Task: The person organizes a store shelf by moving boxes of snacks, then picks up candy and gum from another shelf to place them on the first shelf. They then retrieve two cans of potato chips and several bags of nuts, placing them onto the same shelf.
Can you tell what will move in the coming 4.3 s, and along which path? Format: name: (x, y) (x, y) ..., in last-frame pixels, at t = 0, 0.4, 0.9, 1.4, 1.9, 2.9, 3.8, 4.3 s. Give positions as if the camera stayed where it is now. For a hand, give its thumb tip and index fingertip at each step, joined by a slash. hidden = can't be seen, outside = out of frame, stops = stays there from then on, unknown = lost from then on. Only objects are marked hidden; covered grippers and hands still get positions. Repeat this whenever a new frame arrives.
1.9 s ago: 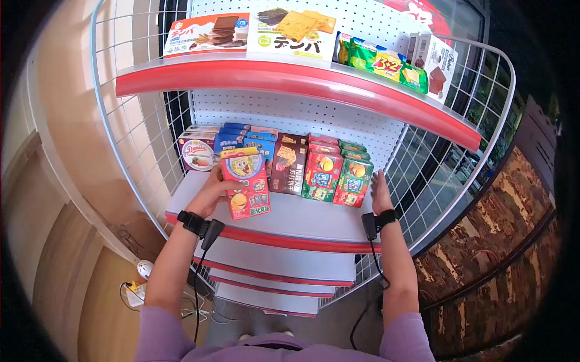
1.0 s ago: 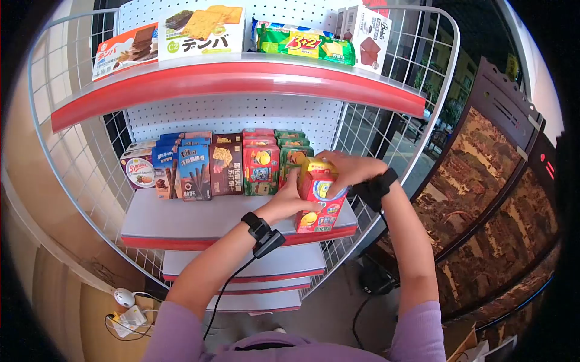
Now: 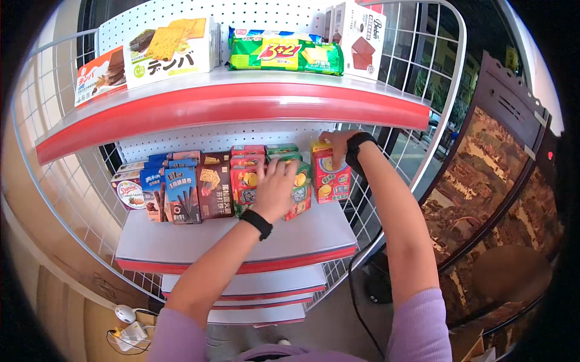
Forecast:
red and yellow snack boxes: (331, 173) (319, 173) stops
left hand: (289, 189)/(295, 163) (285, 195)/(290, 163) (288, 207)/(295, 164) (281, 216)/(291, 175) (278, 205)/(289, 171) (275, 218)/(289, 182) (278, 250)/(290, 216) (277, 251)/(282, 218)
right hand: (338, 170)/(323, 139) (325, 167)/(314, 140) (311, 163)/(317, 149) (310, 168)/(317, 150) (297, 191)/(306, 182) (318, 168)/(320, 152) (309, 171)/(315, 150) (318, 155)/(329, 139)

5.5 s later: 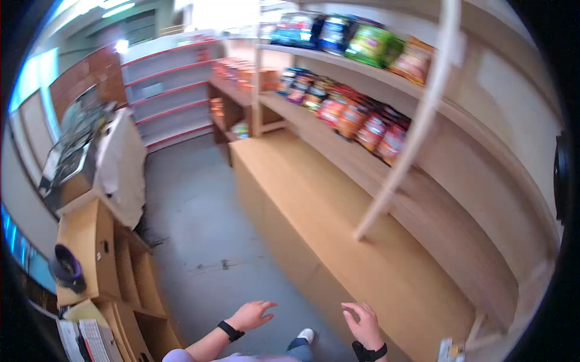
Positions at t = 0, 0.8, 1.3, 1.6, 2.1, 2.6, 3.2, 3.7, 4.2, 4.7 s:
left hand: (272, 316)/(275, 306) (163, 216)/(160, 215) (161, 141)/(162, 139) (163, 125)/(164, 124) (156, 114)/(156, 115) (177, 88)/(178, 87) (188, 60)/(189, 58) (183, 56)/(185, 54) (180, 63)/(181, 61) (178, 67)/(178, 67)
right hand: (344, 314)/(342, 307) (179, 164)/(175, 163) (181, 120)/(180, 119) (185, 108)/(184, 108) (171, 97)/(170, 97) (186, 83)/(186, 83) (195, 63)/(195, 62) (193, 44)/(193, 43) (198, 38)/(197, 35) (199, 38)/(198, 36)

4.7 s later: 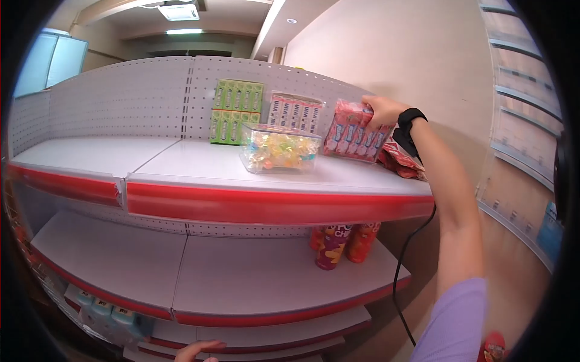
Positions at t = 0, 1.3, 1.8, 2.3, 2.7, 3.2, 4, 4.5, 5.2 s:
pink-red candy multipack: (357, 131) (214, 336) (181, 343) (247, 356) outside hidden hidden hidden hidden
white UHA candy multipack: (295, 115) (295, 115) (290, 112) (466, 121) hidden hidden hidden hidden hidden
left hand: (214, 359)/(217, 342) outside/(189, 334) outside/(161, 350) outside/(221, 344) outside unknown
right hand: (371, 137)/(364, 115) (314, 103)/(311, 80) (303, 127)/(306, 107) (470, 150)/(492, 128) unknown

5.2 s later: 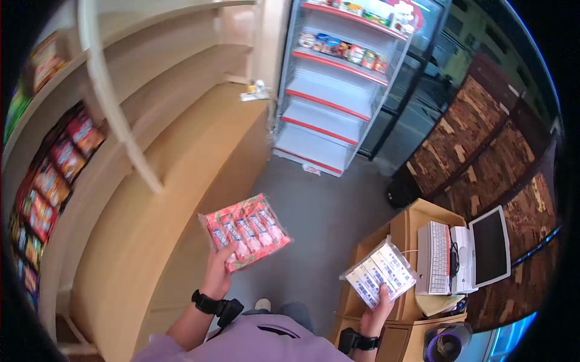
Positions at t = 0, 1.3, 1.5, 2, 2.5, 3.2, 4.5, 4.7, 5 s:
pink-red candy multipack: (246, 232) (298, 89) (304, 86) (304, 85) stops
white UHA candy multipack: (380, 273) (340, 106) (343, 111) (337, 96) (324, 95) (318, 89) (330, 96) (326, 92) (318, 86)
left hand: (232, 247)/(231, 234) (295, 86)/(294, 87) (301, 83)/(300, 84) (303, 86)/(302, 80) (306, 89)/(308, 85) (303, 86)/(303, 83) (281, 128)/(278, 129) (283, 130)/(279, 131) (286, 132)/(283, 133)
right hand: (385, 287)/(389, 277) (343, 102)/(342, 105) (344, 107)/(345, 111) (339, 91)/(341, 95) (326, 93)/(326, 96) (316, 96)/(319, 88) (328, 95)/(334, 92) (324, 92)/(330, 89) (314, 86)/(318, 84)

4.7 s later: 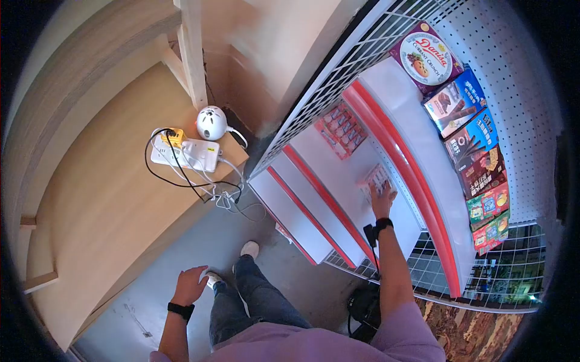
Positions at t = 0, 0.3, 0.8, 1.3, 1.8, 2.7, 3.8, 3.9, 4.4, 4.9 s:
white UHA candy multipack: (374, 182) (370, 159) (370, 163) (370, 163) hidden hidden hidden hidden hidden hidden
left hand: (207, 279)/(206, 267) (212, 282)/(211, 272) (190, 306)/(186, 296) outside outside unknown
right hand: (370, 186)/(387, 181) (362, 160)/(374, 152) (325, 158)/(337, 143) (204, 317)/(198, 306) (153, 320)/(151, 311) unknown

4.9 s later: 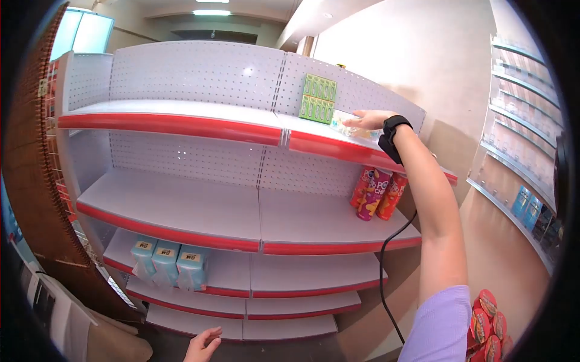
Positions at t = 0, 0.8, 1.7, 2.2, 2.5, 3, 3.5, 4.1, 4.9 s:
clear plastic tub of candies: (354, 126) (219, 290) (155, 307) (173, 319) (177, 317) (200, 316) outside hidden hidden
green gum multipack: (318, 99) (318, 99) (318, 99) (312, 96) (314, 72) (375, 333) hidden hidden hidden
left hand: (218, 340)/(218, 327) (189, 298)/(207, 271) (143, 316)/(140, 303) (149, 314)/(144, 301) (153, 306)/(150, 290) (172, 296)/(187, 291) outside unknown
right hand: (343, 126)/(358, 113) (243, 306)/(206, 294) (320, 96)/(337, 93) (318, 100)/(321, 99) (320, 61)/(328, 59) (397, 338)/(405, 327) unknown

